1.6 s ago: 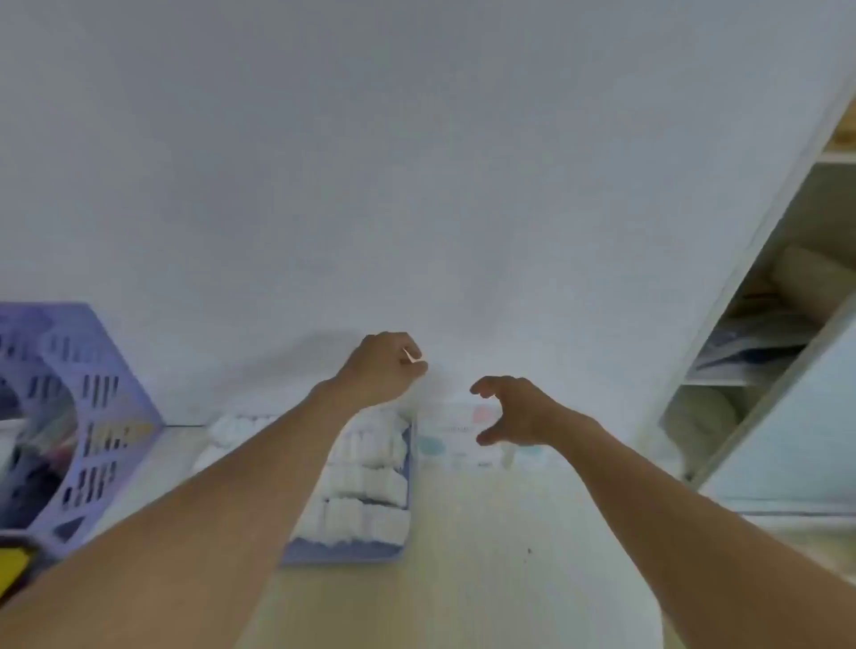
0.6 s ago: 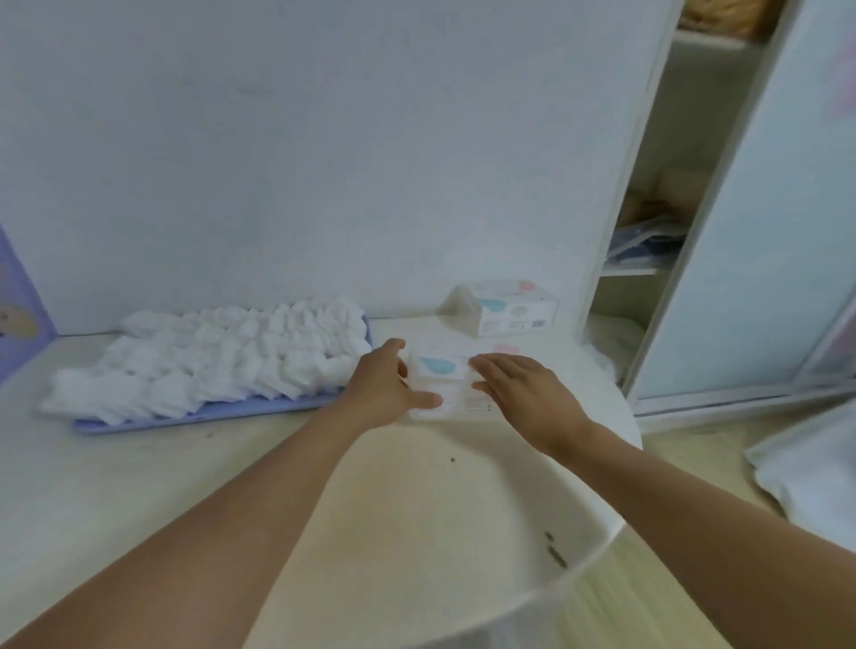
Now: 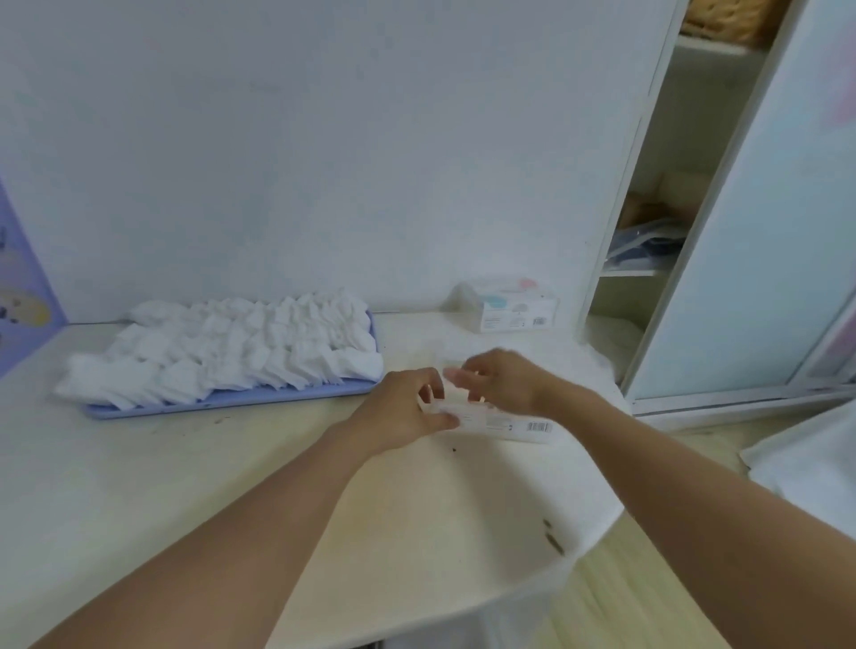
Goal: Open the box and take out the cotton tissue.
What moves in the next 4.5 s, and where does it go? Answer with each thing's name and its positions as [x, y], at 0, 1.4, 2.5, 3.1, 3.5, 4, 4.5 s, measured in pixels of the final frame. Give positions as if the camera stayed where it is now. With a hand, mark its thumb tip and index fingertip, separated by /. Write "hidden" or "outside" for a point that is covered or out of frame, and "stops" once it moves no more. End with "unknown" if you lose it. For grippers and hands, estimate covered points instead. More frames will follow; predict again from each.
clear plastic box with hinged lid: [490, 407] [484, 389] stops
stack of white cotton pads: hidden [302, 365] [269, 357] [244, 341] [244, 332] [308, 356] [320, 352]
left hand: [460, 421]/[441, 403] [288, 345]/[301, 337] [286, 327]/[288, 336] [252, 340]/[248, 332] [248, 333]/[234, 322] [310, 357]/[295, 333] [299, 358]/[315, 346]
right hand: [446, 370]/[461, 394] [309, 367]/[301, 345] [307, 345]/[321, 315] [296, 371]/[331, 337] [352, 336]/[349, 338] [340, 337]/[350, 339] [334, 349]/[331, 343]

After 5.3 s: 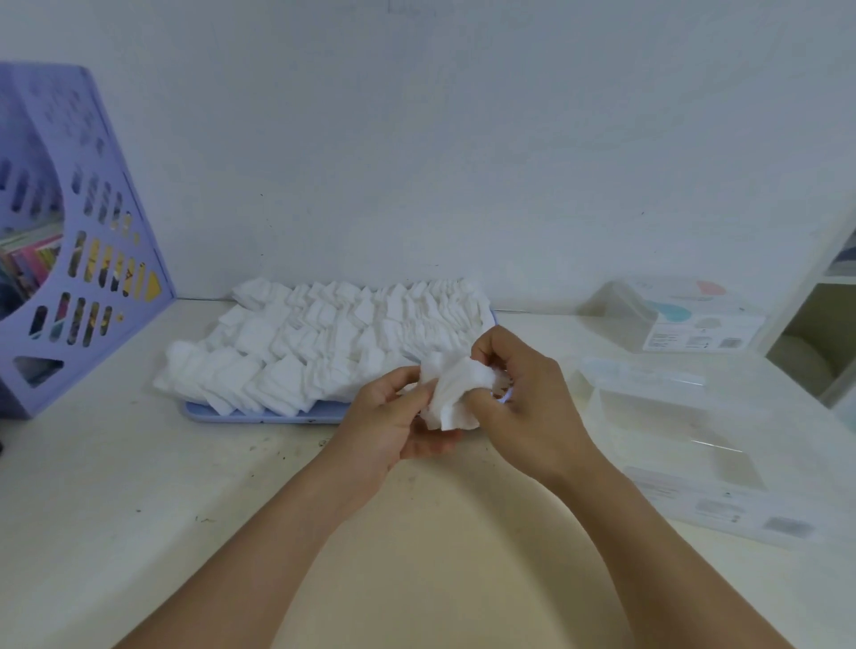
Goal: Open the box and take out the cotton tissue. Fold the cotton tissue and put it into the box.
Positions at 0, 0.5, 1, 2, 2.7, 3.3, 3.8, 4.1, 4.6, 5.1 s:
clear plastic box with hinged lid: [698, 455] [698, 455] [698, 455] [713, 457] [660, 439] [643, 428] stops
stack of white cotton pads: [457, 391] [457, 389] [442, 370] [759, 405] [675, 423] [674, 414] [674, 406] stops
stack of white cotton pads: hidden hidden hidden hidden hidden hidden [392, 375] [397, 376] [444, 333] [311, 349]
left hand: [439, 381]/[451, 375] [438, 386]/[454, 384] [460, 385]/[466, 346] [669, 499]/[606, 450] [636, 492]/[570, 453] [493, 357]/[482, 328] [339, 397]/[354, 355] [351, 396]/[356, 347] [354, 363]/[351, 340] [300, 335]/[297, 331]
right hand: [480, 396]/[478, 383] [480, 389]/[471, 394] [426, 369]/[450, 308] [721, 380]/[749, 389] [655, 412]/[700, 366] [576, 314]/[593, 287] [391, 399]/[410, 372] [421, 385]/[426, 395] [459, 343]/[462, 363] [367, 408]/[384, 366]

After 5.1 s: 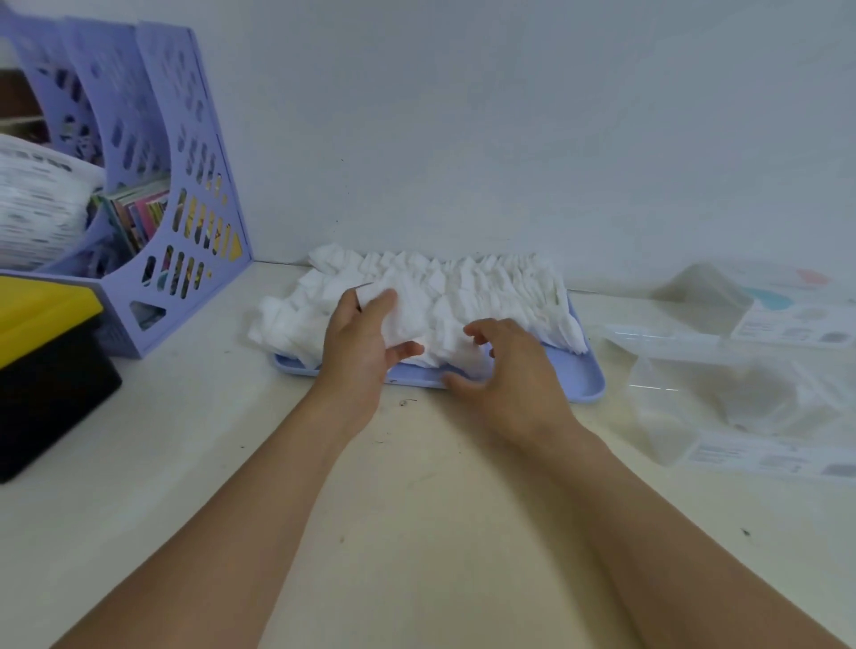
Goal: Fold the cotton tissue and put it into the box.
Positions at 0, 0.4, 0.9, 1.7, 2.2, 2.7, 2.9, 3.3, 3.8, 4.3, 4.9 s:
stack of white cotton pads: [399, 310] [391, 301] [466, 315] [465, 342] [326, 269] [364, 297] [462, 322] [503, 336] [511, 336] [506, 335] [511, 343]
left hand: [389, 295]/[388, 291] [389, 310]/[389, 295] [452, 324]/[458, 308] [471, 348]/[502, 342] [337, 277]/[332, 267] [376, 295]/[366, 288] [442, 333]/[440, 326] [471, 346]/[485, 344] [470, 341]/[482, 336] [485, 368]/[484, 339] [490, 371]/[493, 348]
right hand: [447, 372]/[463, 334] [487, 340]/[505, 354] [479, 321]/[475, 335] [448, 330]/[459, 285] [405, 365]/[430, 334] [460, 315]/[479, 330] [491, 319]/[490, 315] [514, 334]/[506, 322] [521, 335]/[506, 321] [518, 337]/[515, 322] [521, 347]/[515, 323]

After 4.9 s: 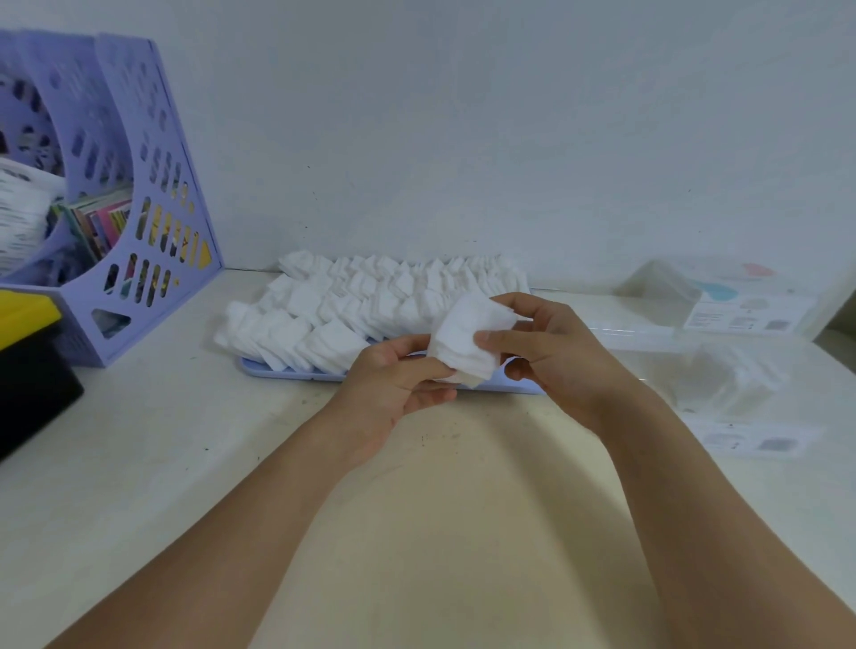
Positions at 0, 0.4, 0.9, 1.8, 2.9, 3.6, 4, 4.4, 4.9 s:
stack of white cotton pads: [471, 337] [471, 339] [464, 351] [452, 352] [464, 350] stops
left hand: [451, 365]/[455, 344] [458, 360]/[455, 340] [461, 362]/[460, 347] [431, 333]/[449, 335] [439, 338]/[456, 347] [437, 347]/[455, 351] [436, 359]/[456, 346] [435, 350]/[452, 346] [448, 350]/[450, 342]
right hand: [480, 341]/[474, 318] [479, 345]/[474, 318] [469, 346]/[473, 310] [461, 343]/[436, 316] [466, 324]/[461, 324] [460, 342]/[460, 320] [458, 351]/[447, 326] [463, 357]/[459, 340] [464, 361]/[456, 333]

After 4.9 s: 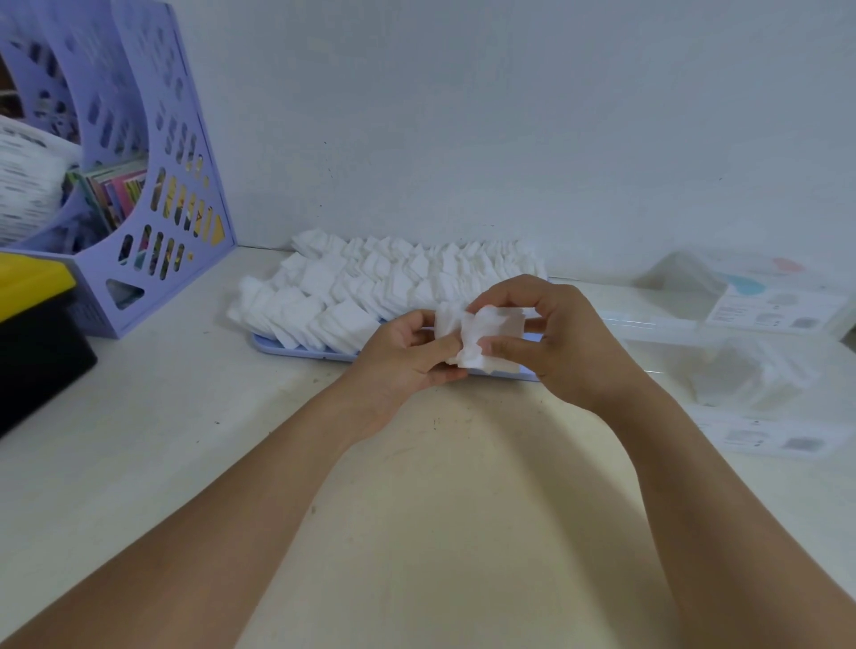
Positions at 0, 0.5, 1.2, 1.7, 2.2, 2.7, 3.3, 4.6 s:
stack of white cotton pads: [479, 336] [482, 338] [461, 318] [501, 326] [666, 299] [773, 340] [803, 328] [765, 315]
left hand: [464, 333]/[465, 325] [463, 336]/[469, 322] [462, 300]/[492, 310] [505, 302]/[512, 297] [624, 262]/[649, 275] [744, 268]/[760, 313] [735, 301]/[806, 317] [740, 297]/[679, 274]
right hand: [480, 345]/[474, 315] [475, 340]/[481, 321] [466, 296]/[462, 272] [513, 295]/[475, 263] [630, 260]/[669, 198] [686, 361]/[705, 255] [714, 358]/[761, 225] [731, 276]/[705, 285]

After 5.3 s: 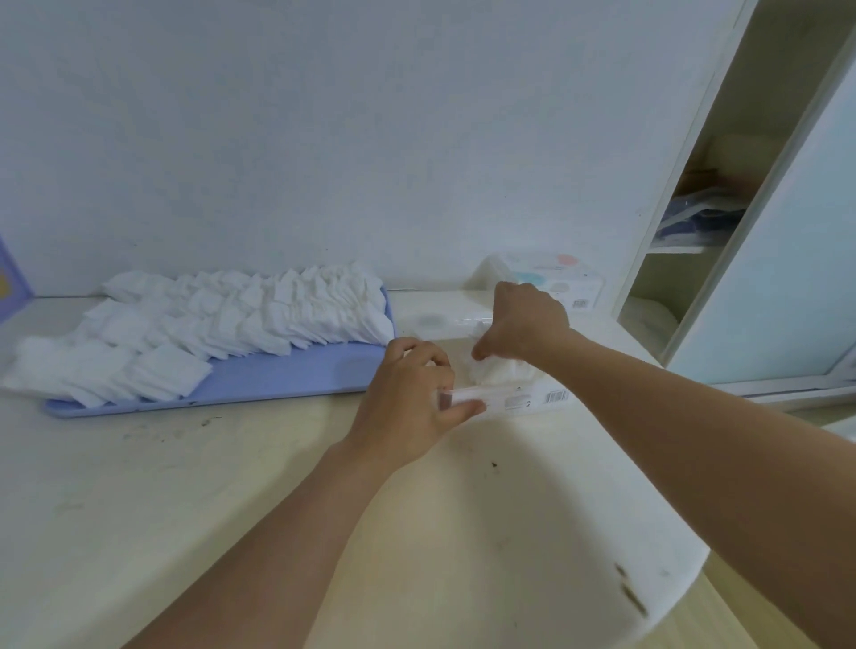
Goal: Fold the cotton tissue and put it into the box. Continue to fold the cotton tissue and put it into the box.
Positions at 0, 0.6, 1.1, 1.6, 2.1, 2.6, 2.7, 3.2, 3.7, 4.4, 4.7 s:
clear plastic box with hinged lid: [498, 375] [497, 376] [516, 369] stops
stack of white cotton pads: [163, 372] [163, 372] [163, 372] [108, 370] [158, 355] [324, 344] [332, 344] [338, 329] [327, 343] [201, 318] [215, 322]
left hand: [478, 403]/[448, 399] [482, 405]/[447, 402] [138, 311]/[121, 298] [98, 368]/[53, 345] [167, 362]/[142, 358] [310, 351]/[278, 348] [314, 355]/[270, 333] [288, 307]/[290, 298] [304, 324]/[338, 328] [208, 316]/[202, 304] [210, 326]/[212, 316]
right hand: [477, 356]/[502, 323] [472, 364]/[510, 308] [228, 358]/[222, 353] [83, 400]/[157, 358] [162, 389]/[187, 364] [359, 348]/[352, 328] [351, 340]/[349, 308] [348, 327]/[338, 301] [326, 338]/[332, 287] [320, 365]/[340, 330] [274, 379]/[305, 350]

